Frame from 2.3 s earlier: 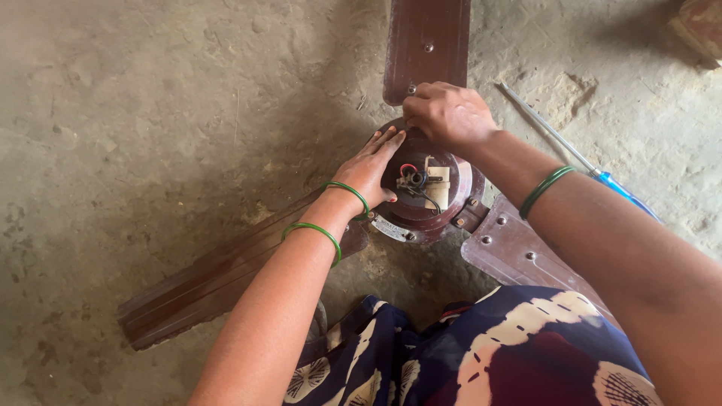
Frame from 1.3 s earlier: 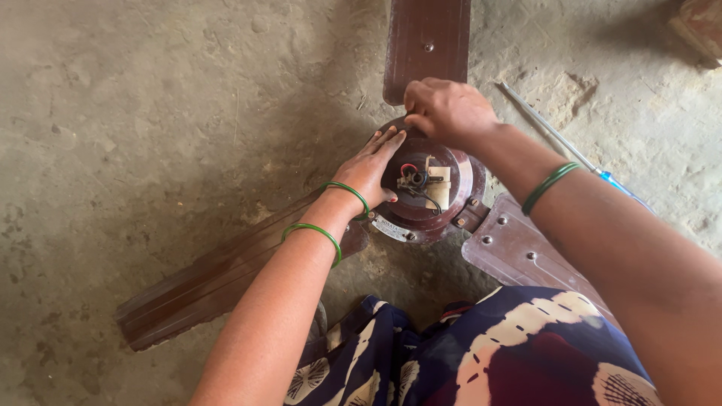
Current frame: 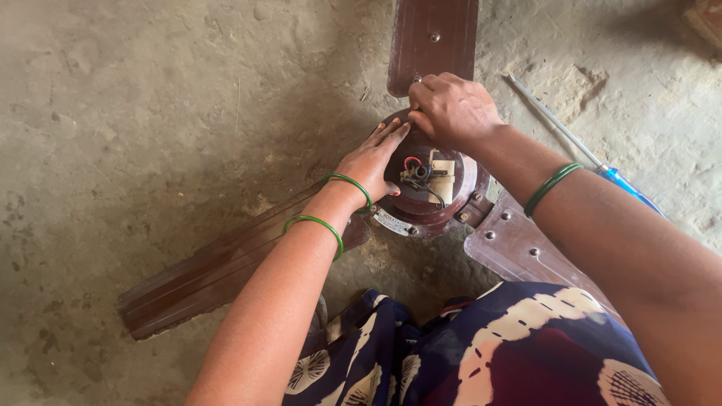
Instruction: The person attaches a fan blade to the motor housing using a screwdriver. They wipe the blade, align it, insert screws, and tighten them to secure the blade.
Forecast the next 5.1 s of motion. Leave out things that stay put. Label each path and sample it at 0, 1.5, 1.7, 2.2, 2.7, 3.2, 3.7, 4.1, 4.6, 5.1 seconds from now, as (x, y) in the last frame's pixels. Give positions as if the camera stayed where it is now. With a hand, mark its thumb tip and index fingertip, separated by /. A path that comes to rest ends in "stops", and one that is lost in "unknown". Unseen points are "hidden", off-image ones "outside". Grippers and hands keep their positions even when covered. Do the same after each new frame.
right hand: (412, 117)/(420, 105) (417, 114)/(413, 111) (415, 114)/(411, 113) (419, 111)/(420, 104) (412, 122)/(409, 115) (432, 130)/(429, 110) (424, 121)/(437, 111) (441, 100)/(445, 94) (411, 123)/(411, 112) (413, 120)/(419, 106)

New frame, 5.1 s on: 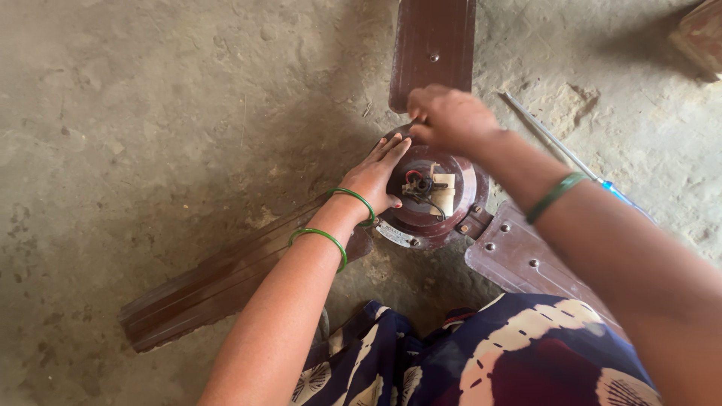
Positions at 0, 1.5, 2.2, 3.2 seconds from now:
right hand: (412, 130)/(418, 116) (439, 130)/(432, 124) (417, 132)/(407, 123) (433, 133)/(438, 125)

